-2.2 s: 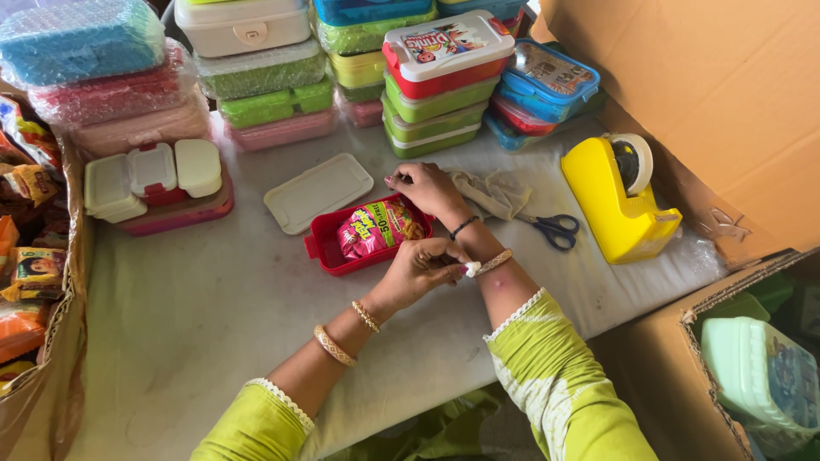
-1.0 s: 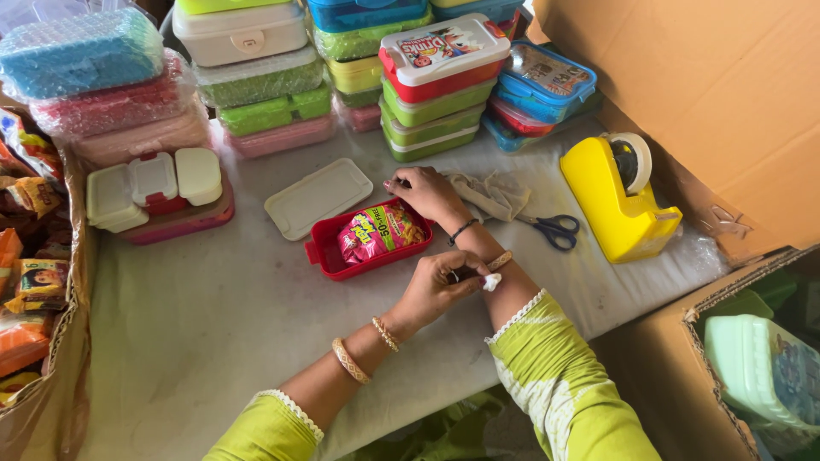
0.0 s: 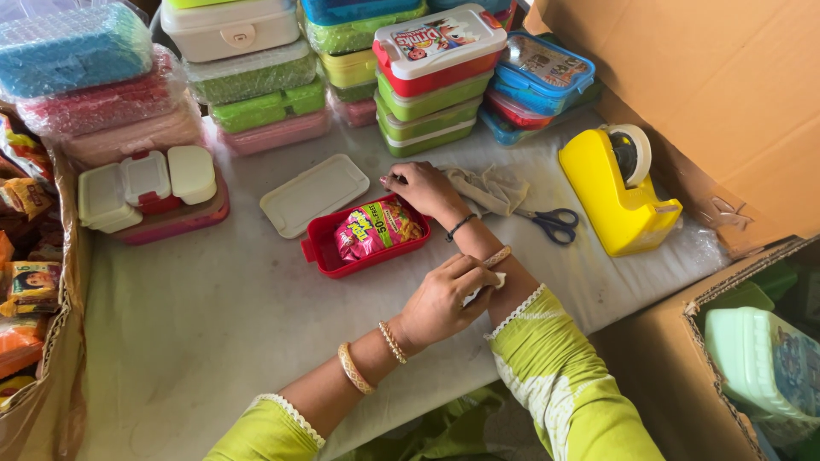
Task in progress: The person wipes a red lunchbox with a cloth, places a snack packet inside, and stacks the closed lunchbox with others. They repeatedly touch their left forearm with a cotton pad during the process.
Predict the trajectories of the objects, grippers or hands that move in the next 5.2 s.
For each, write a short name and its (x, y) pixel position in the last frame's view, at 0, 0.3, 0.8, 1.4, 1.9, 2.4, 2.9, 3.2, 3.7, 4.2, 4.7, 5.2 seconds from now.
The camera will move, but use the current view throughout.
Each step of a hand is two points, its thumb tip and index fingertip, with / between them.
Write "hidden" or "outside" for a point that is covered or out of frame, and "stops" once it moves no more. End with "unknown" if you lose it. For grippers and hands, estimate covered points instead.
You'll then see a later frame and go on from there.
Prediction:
white cotton pad: (497, 279) (499, 281) (499, 276) (501, 283) (503, 280) (508, 270) (481, 306) (466, 326) (442, 358) (466, 271) (489, 258) (504, 254)
left hand: (488, 295)/(497, 281) (495, 291)/(500, 279) (491, 300)/(505, 279) (492, 293)/(504, 275) (497, 289)/(501, 279) (477, 259)/(486, 247) (553, 268)/(564, 253) (496, 302)/(503, 289) (443, 377)/(448, 346) (466, 281)/(461, 271) (487, 255)/(485, 248) (495, 267)/(505, 256)
right hand: (382, 179)/(392, 186) (382, 179)/(392, 186) (382, 178)/(392, 185) (380, 178)/(390, 185) (380, 177)/(393, 183) (388, 157)/(383, 172) stops

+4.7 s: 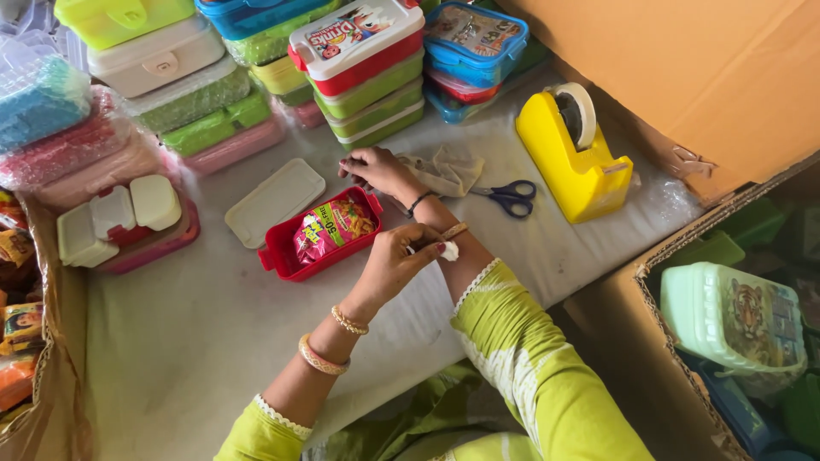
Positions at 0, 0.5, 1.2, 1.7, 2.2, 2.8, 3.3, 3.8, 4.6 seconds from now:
white cotton pad: (450, 251) (453, 247) (458, 253) (459, 251) (458, 247) (462, 245) (464, 244) (468, 248) (494, 246)
left hand: (441, 250)/(440, 243) (442, 263)/(447, 251) (456, 260)/(457, 248) (454, 261)/(460, 243) (450, 266)/(461, 245) (457, 257)/(463, 243) (460, 254)/(462, 239) (464, 254)/(470, 237) (489, 257)/(497, 241)
right hand: (342, 162)/(342, 174) (341, 164)/(343, 175) (340, 165)/(344, 175) (341, 163)/(343, 174) (344, 159)/(344, 171) (347, 149)/(344, 163) (352, 145)/(347, 157) (355, 143)/(349, 153) (423, 107)/(411, 112)

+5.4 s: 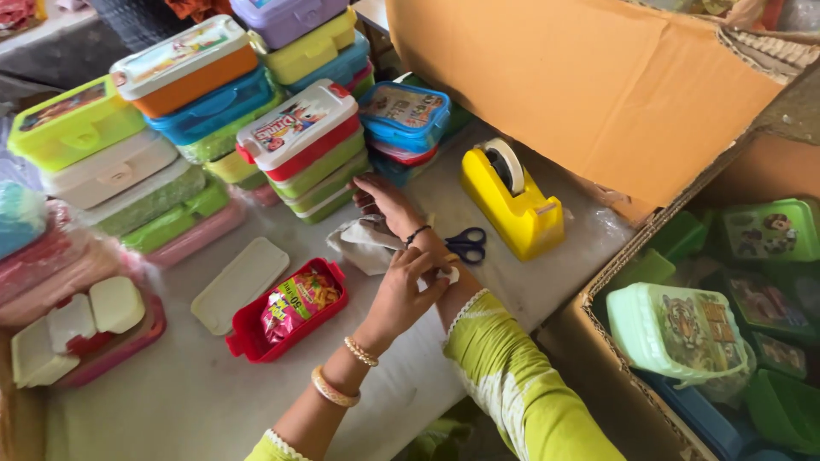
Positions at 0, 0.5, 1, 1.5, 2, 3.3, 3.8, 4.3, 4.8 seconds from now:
strip of clear tape: hidden hidden hidden hidden hidden hidden (541, 193) (548, 199) (577, 211)
left hand: (445, 279)/(448, 266) (457, 267)/(458, 259) (535, 206)/(549, 191) (527, 211)/(551, 190) (528, 214)/(542, 199) (537, 218)/(561, 196) (549, 222)/(561, 202) (550, 220)/(559, 203) (552, 240)/(571, 221)

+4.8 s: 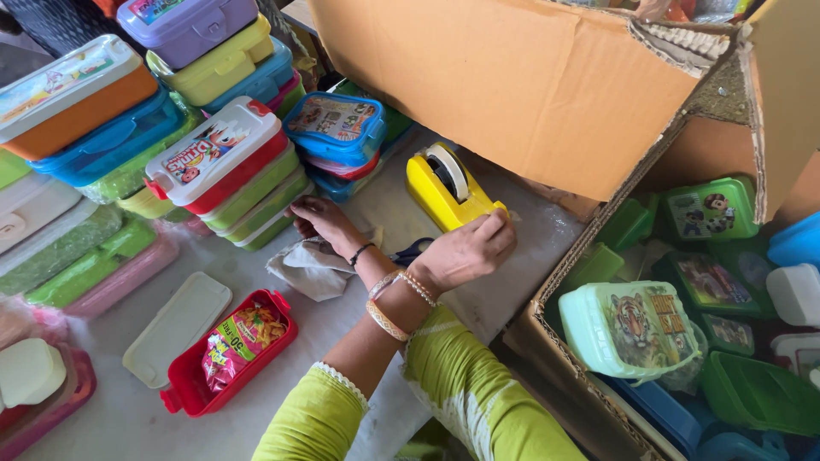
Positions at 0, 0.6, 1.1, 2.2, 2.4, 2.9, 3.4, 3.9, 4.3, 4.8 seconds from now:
strip of clear tape: (510, 215) (453, 192) (412, 252) hidden hidden hidden hidden hidden hidden hidden
left hand: (489, 247)/(505, 226) (467, 202)/(464, 196) (414, 263)/(414, 254) (406, 295)/(407, 284) (403, 301)/(412, 286) (404, 311)/(414, 289) (412, 300)/(416, 282) (399, 309)/(409, 287) (405, 321)/(415, 296) (398, 323)/(409, 288)

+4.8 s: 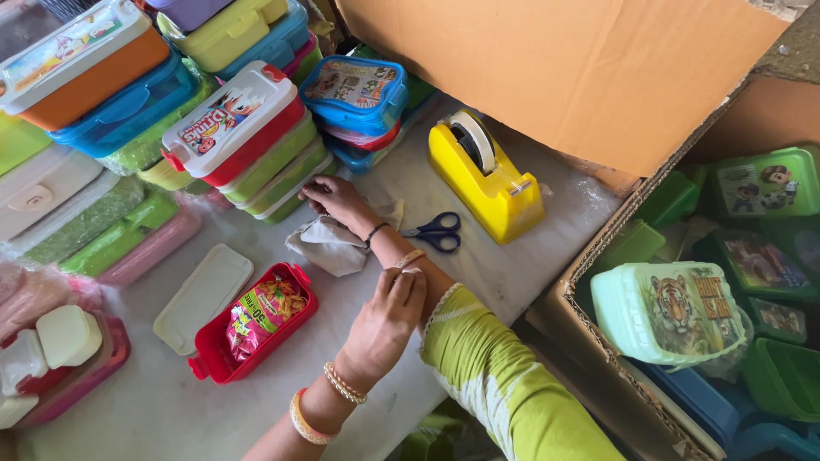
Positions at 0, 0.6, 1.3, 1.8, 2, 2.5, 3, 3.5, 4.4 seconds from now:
left hand: (406, 306)/(418, 272) (414, 304)/(421, 275) (416, 277)/(415, 262) (415, 294)/(419, 279) (419, 296)/(423, 277) (417, 274)/(420, 259) (420, 279)/(420, 267) (415, 285)/(417, 274) (411, 304)/(418, 267)

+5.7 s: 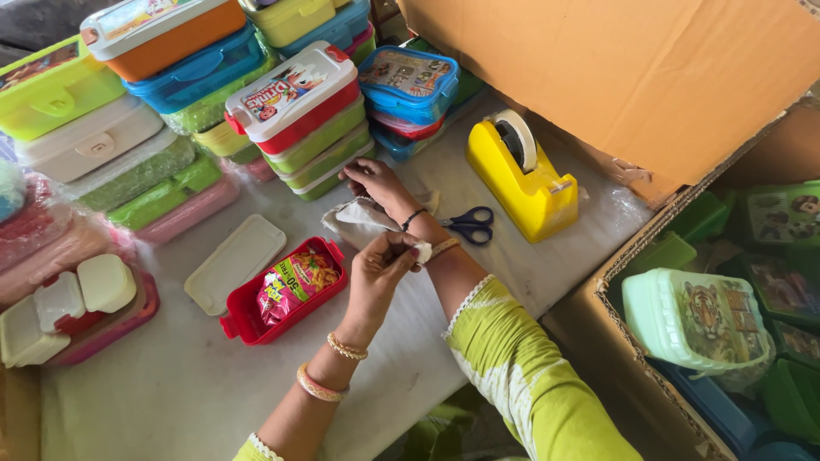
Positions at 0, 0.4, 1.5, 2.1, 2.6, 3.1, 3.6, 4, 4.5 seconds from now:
white cotton pad: (422, 252) (386, 248) (281, 301) (287, 301) (284, 298) (275, 298) (277, 297) (274, 297) (269, 298)
left hand: (415, 252)/(415, 244) (372, 251)/(373, 242) (268, 303)/(269, 293) (276, 302)/(277, 292) (273, 304)/(269, 290) (265, 298)/(265, 293) (265, 299)/(268, 290) (267, 301)/(264, 292) (259, 303)/(257, 294)
right hand: (347, 169)/(343, 176) (338, 170)/(334, 178) (286, 295)/(282, 293) (283, 293)/(279, 287) (282, 289)/(284, 284) (283, 304)/(274, 290) stops

